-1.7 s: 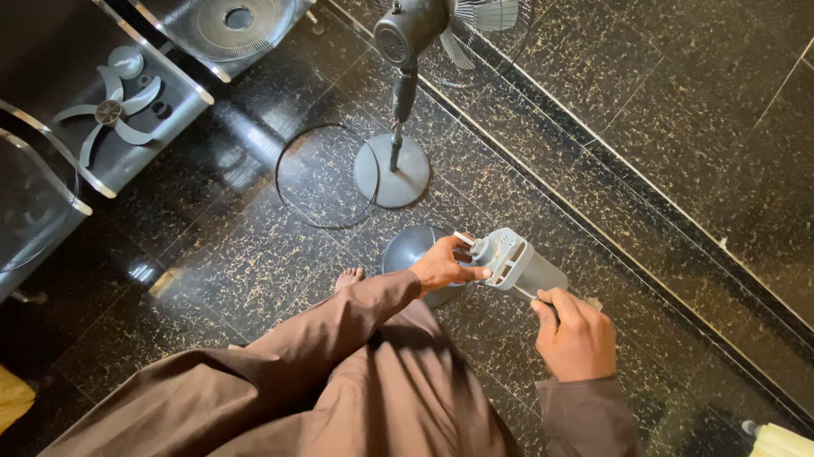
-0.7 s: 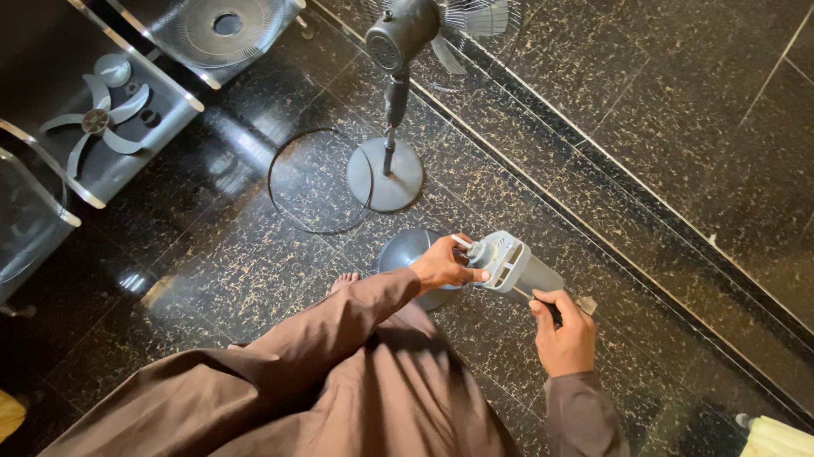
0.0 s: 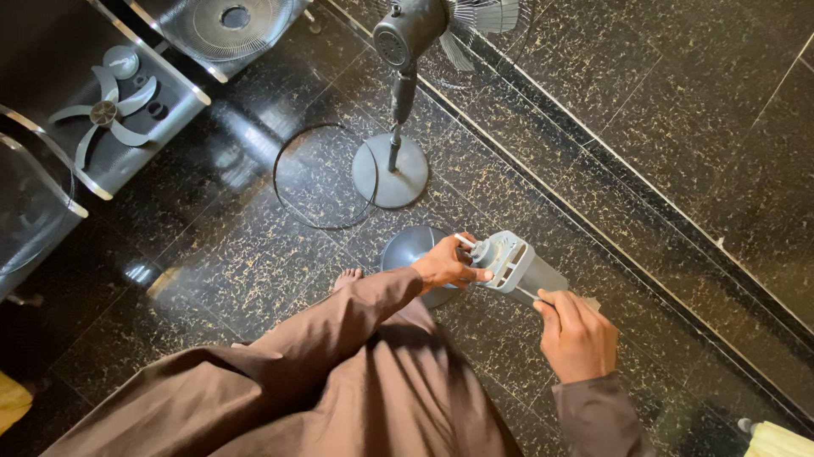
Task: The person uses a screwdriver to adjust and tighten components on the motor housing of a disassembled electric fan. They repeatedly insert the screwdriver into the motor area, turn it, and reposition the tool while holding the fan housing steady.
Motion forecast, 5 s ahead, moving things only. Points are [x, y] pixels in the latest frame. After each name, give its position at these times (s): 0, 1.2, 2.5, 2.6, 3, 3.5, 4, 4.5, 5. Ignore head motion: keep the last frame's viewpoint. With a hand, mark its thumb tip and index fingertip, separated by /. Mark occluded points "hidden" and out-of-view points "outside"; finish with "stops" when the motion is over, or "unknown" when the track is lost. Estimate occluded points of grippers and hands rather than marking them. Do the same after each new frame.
black-handled screwdriver: [543, 302] [539, 304] [540, 305] [541, 304] [539, 303] [538, 299] [540, 298] [549, 312] [567, 300]
right hand: [542, 301]/[547, 301] [534, 303]/[534, 295] [528, 302]/[525, 291] [532, 305]/[527, 293] [535, 306]/[531, 292] [534, 297]/[536, 292] [539, 296]/[537, 290] [546, 313]/[543, 301] [565, 304]/[564, 288]

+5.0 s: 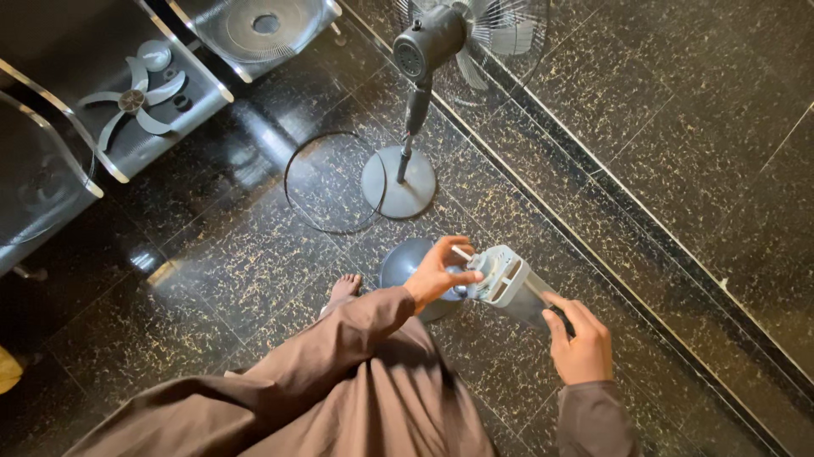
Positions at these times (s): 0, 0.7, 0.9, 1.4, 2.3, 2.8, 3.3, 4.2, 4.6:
black-handled screwdriver: [549, 306] [555, 302] [556, 303] [562, 303] [562, 298] [560, 290] [562, 298] [562, 292] [555, 280]
disassembled fan with light gray motor housing: [514, 283] [524, 287] [526, 289] stops
left hand: [480, 278]/[469, 242] [496, 300]/[508, 250] [497, 305]/[511, 249] [502, 304]/[513, 252] [499, 305]/[511, 257] [498, 303]/[511, 257] [503, 300]/[515, 254] [498, 301]/[510, 257] [495, 299]/[509, 257]
right hand: [548, 310]/[548, 293] [550, 302]/[543, 286] [553, 306]/[546, 288] [561, 307]/[553, 287] [565, 301]/[545, 281] [565, 291]/[547, 272] [557, 300]/[544, 279] [560, 295]/[542, 275] [564, 281]/[543, 268]

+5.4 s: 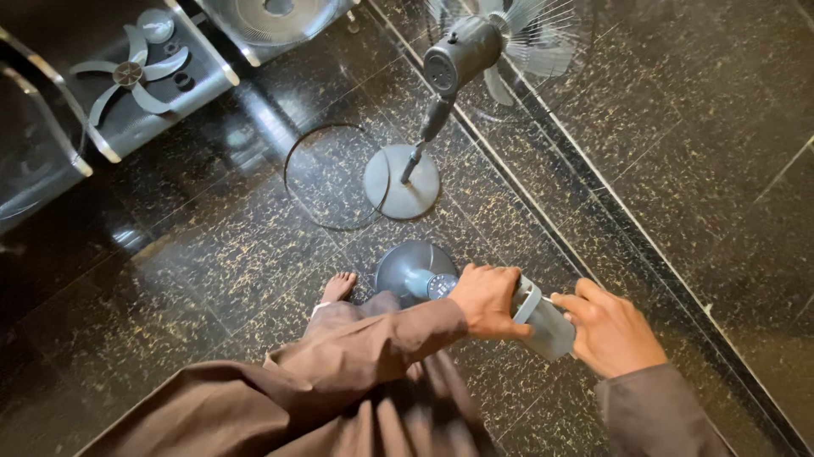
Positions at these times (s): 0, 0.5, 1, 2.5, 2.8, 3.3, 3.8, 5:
black-handled screwdriver: [568, 312] [552, 325] [555, 319] [585, 323] [545, 380] [516, 354] [522, 342] [520, 353]
disassembled fan with light gray motor housing: [537, 317] [524, 314] [523, 308] [530, 315] [530, 315] [530, 315] [525, 305] [521, 302]
left hand: [528, 337]/[509, 291] [521, 323]/[510, 280] [517, 318]/[510, 272] [499, 325]/[494, 254] [443, 296]/[434, 270] [474, 293]/[482, 283] [485, 292]/[485, 275] [475, 298]/[486, 273]
right hand: [570, 321]/[557, 299] [553, 325]/[542, 302] [553, 323]/[540, 299] [583, 331]/[588, 314] [535, 382]/[541, 364] [514, 357]/[518, 345] [516, 342]/[523, 337] [517, 355]/[522, 347]

